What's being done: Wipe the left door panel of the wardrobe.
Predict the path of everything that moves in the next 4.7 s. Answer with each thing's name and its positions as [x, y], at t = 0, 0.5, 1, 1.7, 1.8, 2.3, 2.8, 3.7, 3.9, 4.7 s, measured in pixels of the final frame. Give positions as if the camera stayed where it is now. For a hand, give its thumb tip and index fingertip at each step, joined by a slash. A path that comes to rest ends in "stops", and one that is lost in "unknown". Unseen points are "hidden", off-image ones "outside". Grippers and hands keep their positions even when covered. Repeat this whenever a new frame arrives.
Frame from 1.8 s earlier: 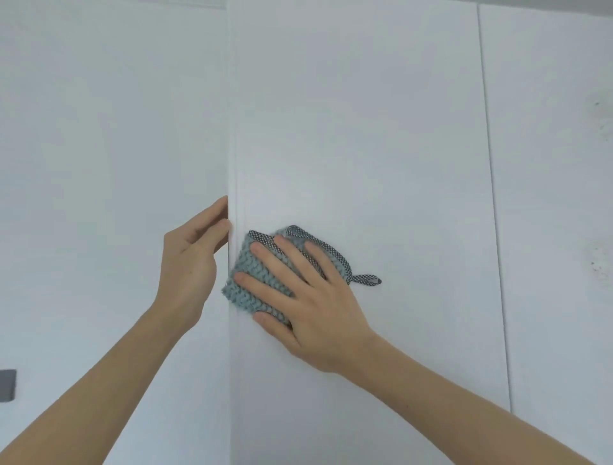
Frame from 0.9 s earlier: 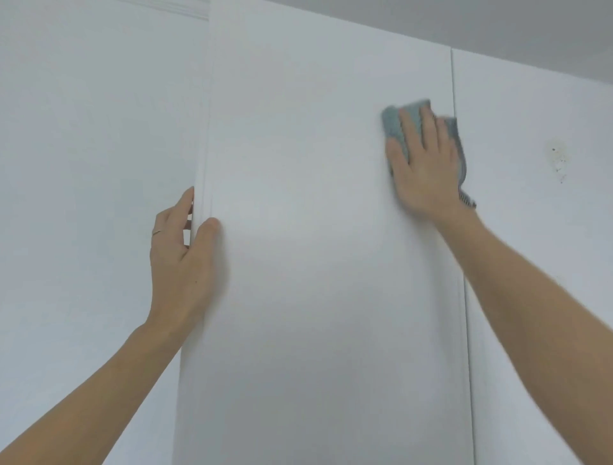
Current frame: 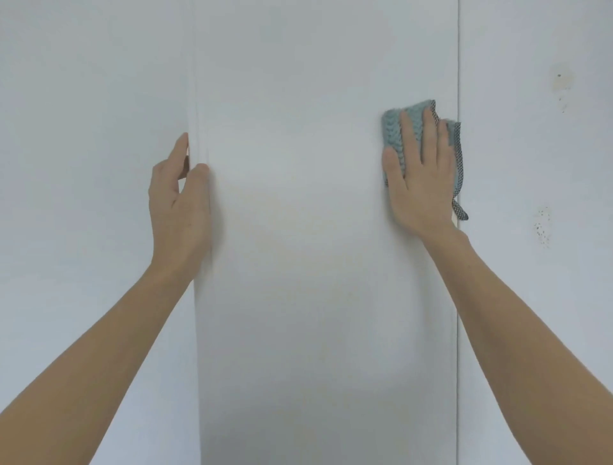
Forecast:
teal knitted cleaning cloth: [422, 150] [406, 256] [390, 399] [283, 408] [275, 376] outside [254, 434] outside outside outside
left hand: [201, 173]/[211, 139] [190, 264]/[193, 223] [195, 271]/[188, 231] [201, 293]/[191, 254] [197, 309]/[192, 274] [199, 368]/[196, 336] [200, 405]/[194, 368] outside/[197, 432] stops
right hand: [394, 152]/[410, 118] [378, 260]/[384, 225] [362, 408]/[372, 366] [250, 437]/[243, 399] [244, 402]/[236, 365] outside [223, 457]/[227, 415] outside outside outside

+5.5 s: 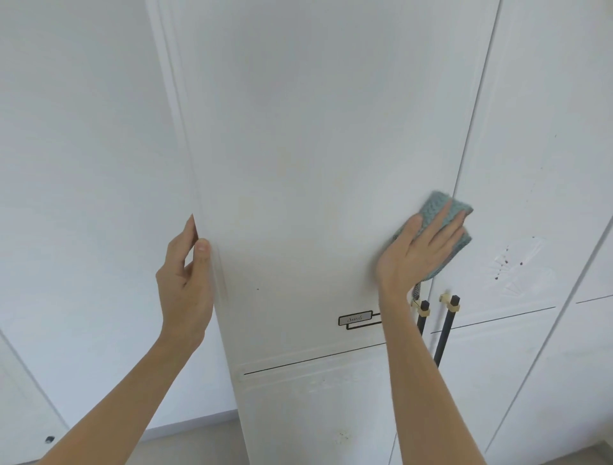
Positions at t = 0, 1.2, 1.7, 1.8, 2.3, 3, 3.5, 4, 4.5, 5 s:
teal knitted cleaning cloth: [433, 233] outside outside outside outside outside [241, 239] outside outside outside
left hand: [202, 241]/[196, 213] outside outside outside outside outside [158, 53]/[151, 12] outside outside outside
right hand: [422, 221]/[451, 210] outside outside outside outside outside [220, 262]/[198, 232] outside unknown

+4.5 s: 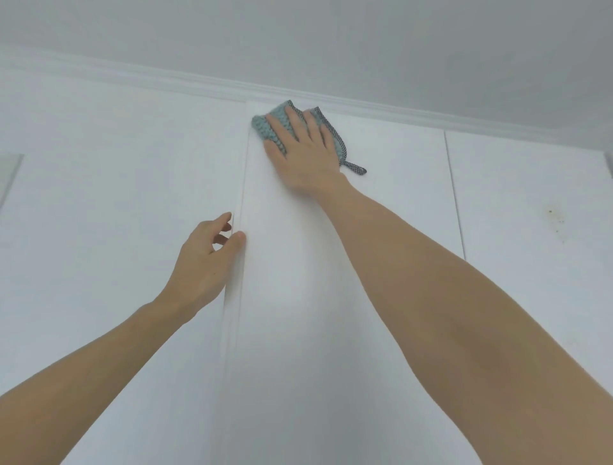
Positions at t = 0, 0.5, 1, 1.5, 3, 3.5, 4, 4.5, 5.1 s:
teal knitted cleaning cloth: [300, 135] [415, 173] [317, 417] outside outside outside [357, 387] [408, 209] [450, 360]
left hand: [237, 229]/[236, 210] [237, 243]/[241, 221] [223, 369]/[223, 333] outside outside outside [254, 452]/[215, 387] [267, 328]/[231, 280] [262, 388]/[217, 337]
right hand: [270, 142]/[271, 115] [387, 171]/[397, 145] [291, 457]/[282, 407] outside outside outside [329, 410]/[322, 368] [380, 212]/[385, 185] [423, 361]/[432, 323]

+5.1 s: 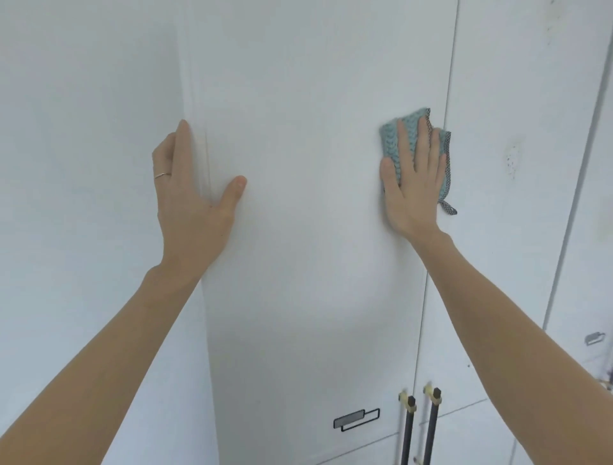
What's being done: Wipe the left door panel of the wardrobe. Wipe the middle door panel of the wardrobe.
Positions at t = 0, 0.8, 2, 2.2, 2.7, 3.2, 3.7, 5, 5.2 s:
teal knitted cleaning cloth: [416, 156] [283, 443] [479, 112] [505, 36] outside outside outside [493, 10] [590, 32]
left hand: [239, 179]/[179, 128] [241, 372]/[204, 329] [463, 171]/[439, 147] [468, 123]/[445, 92] [473, 30]/outside [461, 28]/[447, 3] [460, 31]/outside [461, 65]/[446, 34] [465, 78]/[447, 47]
right hand: [392, 158]/[406, 124] [259, 462]/[254, 432] [458, 123]/[455, 91] [485, 40]/[487, 3] outside outside outside [479, 23]/outside [580, 12]/outside

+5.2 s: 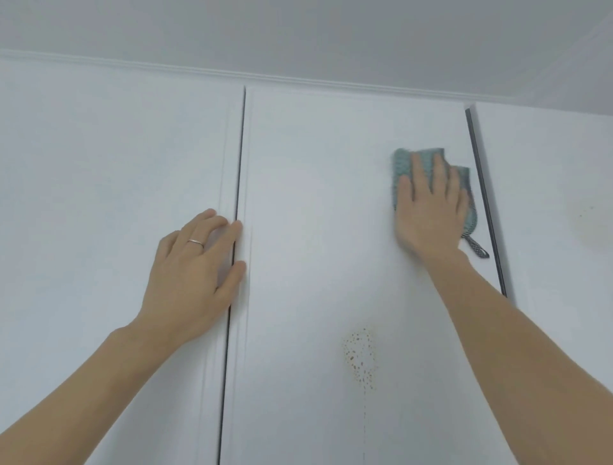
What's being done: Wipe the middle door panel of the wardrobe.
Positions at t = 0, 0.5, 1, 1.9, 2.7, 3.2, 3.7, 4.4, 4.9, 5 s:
teal knitted cleaning cloth: [433, 192] [326, 204] [281, 231] [465, 257] [297, 235] [339, 255] [385, 277] [315, 315] [336, 330] [320, 357]
left hand: [235, 260]/[233, 228] [232, 274]/[229, 239] [232, 275]/[230, 238] [234, 284]/[230, 246] [216, 296]/[225, 258] [215, 325]/[220, 286] [216, 351]/[217, 308] [214, 355]/[222, 314] [212, 417]/[218, 367] [211, 423]/[217, 375]
right hand: [404, 178]/[415, 153] [302, 217]/[297, 185] [249, 253]/[245, 219] [440, 242]/[460, 215] [268, 250]/[270, 213] [308, 257]/[320, 221] [351, 271]/[366, 238] [285, 326]/[292, 286] [310, 348]/[307, 309] [291, 377]/[292, 332]

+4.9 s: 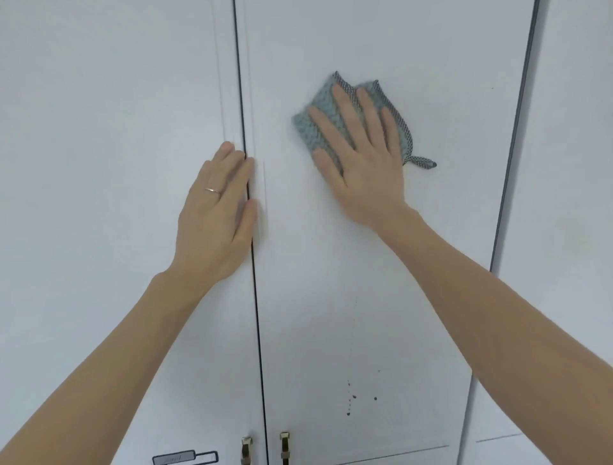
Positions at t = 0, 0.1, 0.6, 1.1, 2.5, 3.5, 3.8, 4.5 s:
teal knitted cleaning cloth: [352, 125] [336, 149] [340, 228] [351, 398] [323, 413] [365, 283] [354, 451] [383, 428]
left hand: [243, 198]/[241, 161] [243, 203]/[241, 168] [252, 243]/[246, 206] [260, 258]/[250, 218] [259, 325]/[254, 288] [273, 348]/[261, 306] [279, 363]/[267, 318] [280, 360]/[268, 318]
right hand: [326, 143]/[323, 105] [310, 167]/[309, 128] [316, 251]/[301, 223] [341, 420]/[318, 406] [312, 435]/[292, 416] [333, 297]/[340, 265] [332, 463]/[333, 430] [365, 424]/[391, 400]

